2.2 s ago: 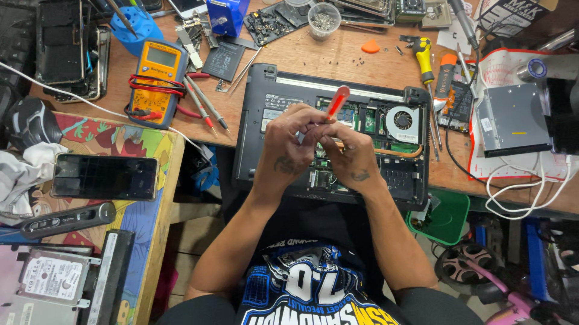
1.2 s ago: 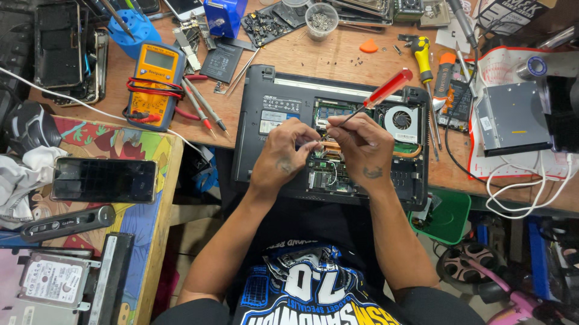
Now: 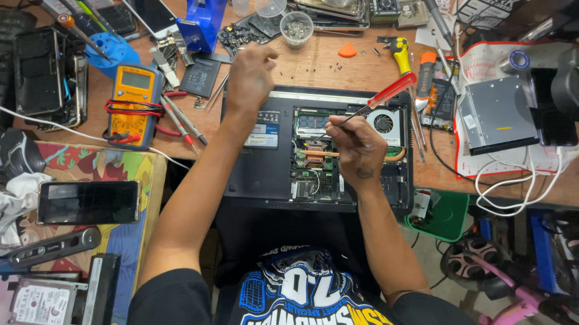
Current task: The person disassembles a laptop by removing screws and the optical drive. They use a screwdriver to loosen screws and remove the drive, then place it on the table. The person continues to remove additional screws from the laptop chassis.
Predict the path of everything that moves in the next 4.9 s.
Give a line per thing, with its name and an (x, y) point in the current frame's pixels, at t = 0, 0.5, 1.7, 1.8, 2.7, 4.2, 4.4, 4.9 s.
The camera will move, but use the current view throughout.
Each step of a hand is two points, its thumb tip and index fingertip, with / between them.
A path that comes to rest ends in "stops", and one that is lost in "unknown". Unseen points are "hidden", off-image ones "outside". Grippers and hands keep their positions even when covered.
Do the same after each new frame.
red-handled screwdriver: (370, 104) (356, 104) (325, 108) (325, 108) (325, 108) (318, 107) stops
silver optical drive with black bezel: hidden (220, 142) (220, 142) (220, 142) (222, 136) (200, 159) (199, 158) (186, 156)
left hand: (271, 62)/(275, 57) (221, 150)/(216, 141) (222, 161)/(202, 132) (221, 161)/(204, 133) (224, 138)/(220, 136) (178, 169)/(184, 168) (192, 176)/(194, 167) (178, 173)/(171, 163)
right hand: (328, 128)/(331, 120) (306, 135)/(310, 130) (283, 140)/(285, 134) (283, 140)/(285, 134) (284, 140)/(286, 136) (278, 139)/(281, 135) stops

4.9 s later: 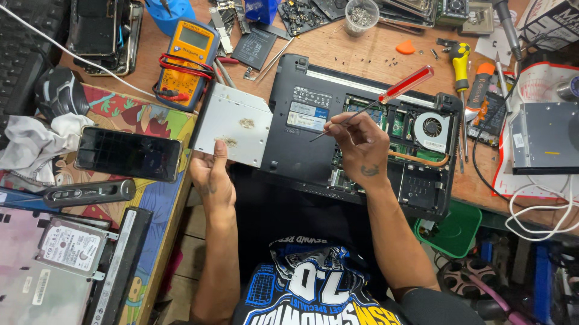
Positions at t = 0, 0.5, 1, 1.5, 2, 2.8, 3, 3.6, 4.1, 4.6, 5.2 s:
red-handled screwdriver: (380, 99) (380, 99) (329, 126) (275, 139) (322, 150) (446, 224) (480, 222) (505, 227) (450, 140) (489, 159) (522, 189)
silver optical drive with black bezel: (233, 125) (197, 126) (186, 178) (207, 187) (228, 170) (344, 184) (379, 181) (404, 194) (384, 185) (389, 176) (416, 181)
left hand: (220, 141)/(214, 129) (184, 150)/(169, 136) (171, 190)/(168, 199) (186, 193)/(179, 182) (229, 178)/(185, 158) (359, 216)/(295, 150) (371, 207)/(336, 139) (397, 190)/(381, 161) (388, 176)/(380, 167) (396, 171)/(371, 147) (413, 164)/(391, 158)
right hand: (332, 124)/(335, 123) (328, 127)/(332, 125) (292, 166)/(288, 161) (235, 173)/(237, 153) (258, 156)/(259, 148) (373, 182)/(375, 168) (409, 182)/(408, 168) (434, 188)/(427, 184) (417, 174)/(422, 179) (423, 166)/(424, 172) (444, 182)/(450, 191)

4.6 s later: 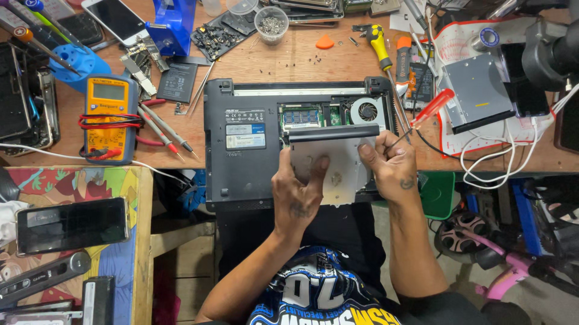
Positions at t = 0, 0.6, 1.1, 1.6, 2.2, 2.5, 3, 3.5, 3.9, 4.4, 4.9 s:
red-handled screwdriver: (417, 123) (452, 142) (514, 177) (571, 227) (545, 163) (483, 141) (438, 120) (425, 113) (425, 112) (425, 108) (428, 100)
silver optical drive with black bezel: (332, 165) (358, 162) (392, 147) (469, 162) (415, 157) (373, 144) (223, 90) (159, 98) (161, 99) stops
left hand: (331, 159)/(305, 143) (345, 148)/(329, 148) (365, 164)/(339, 120) (436, 207)/(441, 167) (386, 151)/(383, 150) (335, 134)/(343, 144) (209, 111)/(204, 94) (154, 114)/(156, 117) (168, 119)/(149, 120) (163, 122)/(140, 121) (174, 127)/(158, 122)
right hand: (362, 147)/(368, 152) (386, 156)/(395, 163) (430, 154)/(438, 162) (515, 182)/(506, 195) (468, 147)/(453, 142) (418, 137)/(410, 143) (383, 141)/(379, 139) (376, 141)/(372, 138) (375, 142)/(372, 137) (379, 142)/(377, 132) (406, 133)/(384, 125)

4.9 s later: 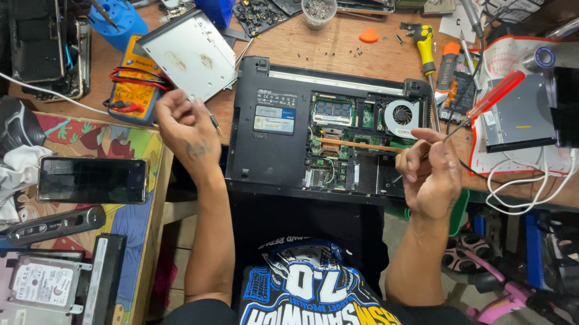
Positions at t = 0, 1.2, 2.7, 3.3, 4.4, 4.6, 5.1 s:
red-handled screwdriver: (471, 115) (244, 174) (184, 190) (218, 184) (217, 174) (214, 173) (215, 167)
left hand: (199, 99)/(183, 92) (211, 190)/(215, 182) (217, 188)/(217, 186) (223, 188)/(218, 188) (223, 187)/(219, 179) (219, 184)/(215, 180) (223, 185)/(220, 179)
right hand: (440, 145)/(417, 133) (229, 187)/(223, 182) (192, 213)/(189, 178) (210, 196)/(211, 188) (213, 186)/(203, 181) (211, 191)/(202, 180) (214, 185)/(205, 178)

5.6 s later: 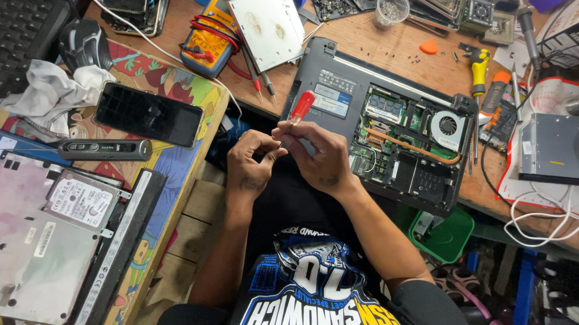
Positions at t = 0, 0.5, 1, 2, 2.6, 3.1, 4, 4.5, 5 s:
red-handled screwdriver: (295, 117) (298, 125) (303, 127) (328, 102) (314, 112) (303, 116) (300, 119) stops
left hand: (284, 149)/(275, 144) (282, 151)/(279, 142) (281, 149)/(278, 141) (272, 145)/(275, 139) (278, 157)/(273, 142) stops
right hand: (285, 136)/(284, 128) (286, 138)/(286, 127) (289, 136)/(284, 127) (302, 124)/(303, 104) (295, 131)/(293, 115) (285, 132)/(287, 124) (288, 133)/(289, 124) (284, 137)/(283, 128) (288, 136)/(281, 123)

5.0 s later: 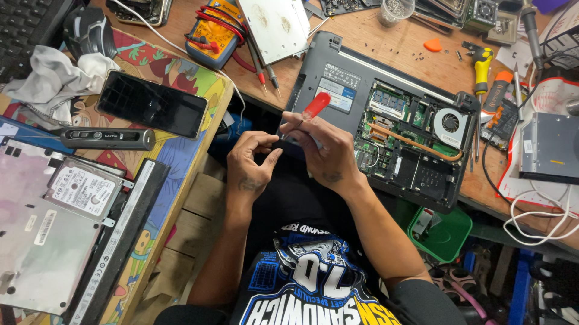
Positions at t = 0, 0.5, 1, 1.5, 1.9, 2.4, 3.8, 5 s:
red-handled screwdriver: (307, 115) (355, 113) (369, 140) (364, 148) (367, 151) (362, 152) (361, 144) (365, 148)
left hand: (281, 150)/(276, 137) (296, 154)/(286, 135) (310, 153)/(313, 143) (351, 150)/(365, 134) (365, 159)/(383, 142) (368, 155)/(361, 146) (385, 150)/(360, 140) (379, 149)/(384, 137)
right hand: (294, 130)/(288, 116) (329, 134)/(332, 121) (346, 153)/(350, 148) (345, 153)/(354, 148) (350, 155)/(353, 152) (347, 157)/(347, 154) (345, 155)/(350, 151) (347, 161)/(343, 156)

